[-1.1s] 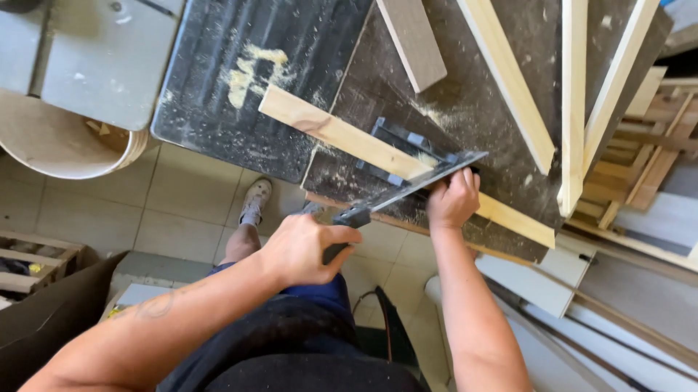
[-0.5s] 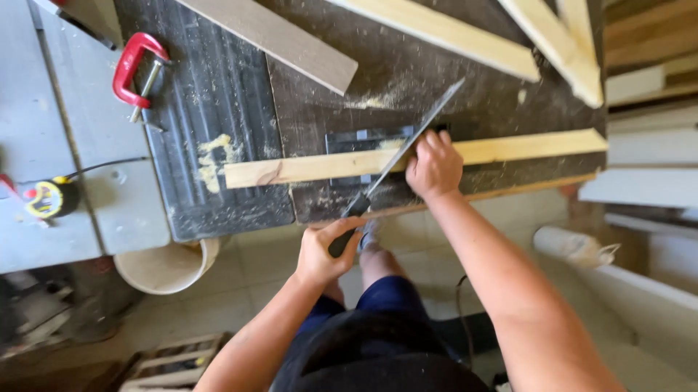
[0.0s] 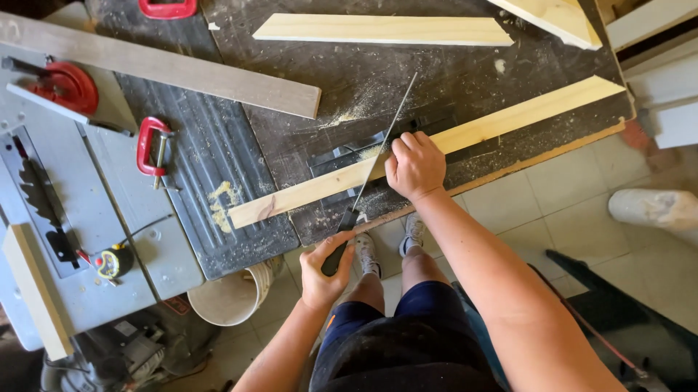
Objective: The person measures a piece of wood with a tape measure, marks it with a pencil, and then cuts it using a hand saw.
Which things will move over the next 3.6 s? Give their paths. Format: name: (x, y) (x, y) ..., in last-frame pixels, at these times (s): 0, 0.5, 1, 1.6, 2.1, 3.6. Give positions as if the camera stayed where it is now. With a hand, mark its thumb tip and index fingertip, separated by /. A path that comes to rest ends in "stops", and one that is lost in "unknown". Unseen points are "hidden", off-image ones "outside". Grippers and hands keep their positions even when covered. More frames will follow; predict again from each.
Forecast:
hand saw with black handle: (372, 171) (358, 198) (365, 178) (373, 165) (361, 200) (344, 195)
left hand: (350, 247)/(356, 233) (338, 277)/(341, 268) (349, 256)/(355, 247) (355, 246)/(360, 237) (344, 281)/(349, 272) (320, 265)/(325, 253)
right hand: (397, 154)/(400, 159) (402, 152)/(401, 161) (396, 161)/(398, 163) (395, 162)/(396, 162) (398, 161)/(399, 162) (404, 145)/(407, 146)

